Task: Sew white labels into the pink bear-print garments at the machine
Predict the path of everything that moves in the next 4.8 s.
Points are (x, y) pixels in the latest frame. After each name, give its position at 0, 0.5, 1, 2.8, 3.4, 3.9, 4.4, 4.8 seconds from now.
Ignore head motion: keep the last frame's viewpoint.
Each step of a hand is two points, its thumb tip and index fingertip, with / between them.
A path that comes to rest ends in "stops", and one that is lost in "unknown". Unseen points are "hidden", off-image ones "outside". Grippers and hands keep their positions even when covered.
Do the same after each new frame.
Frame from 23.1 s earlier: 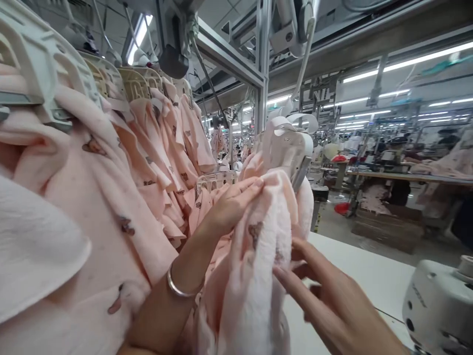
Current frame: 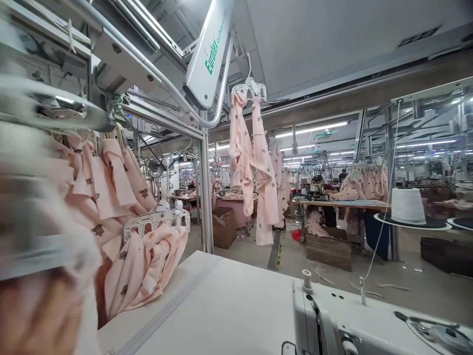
pink bear-print garment: hidden (165, 298) (182, 290) hidden outside (223, 303) (201, 271) (203, 271)

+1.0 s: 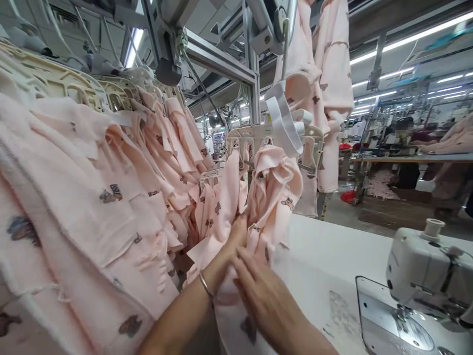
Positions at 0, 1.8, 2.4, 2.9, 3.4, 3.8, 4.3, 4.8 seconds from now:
pink bear-print garment: (262, 222) hidden outside (319, 231) (274, 210) (277, 210) (288, 215) (274, 224)
right hand: (248, 282)/(236, 265) (289, 339)/(272, 308) unknown

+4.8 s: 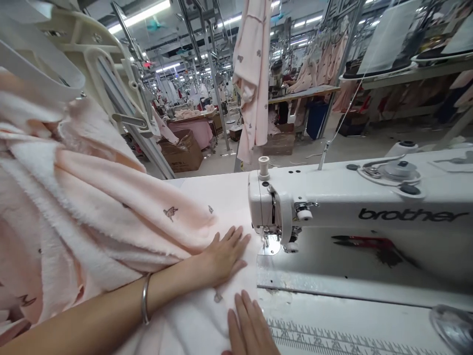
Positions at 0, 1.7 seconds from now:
pink bear-print garment: (144, 227) (163, 232)
left hand: (246, 261)/(250, 238) (161, 132)/(166, 130)

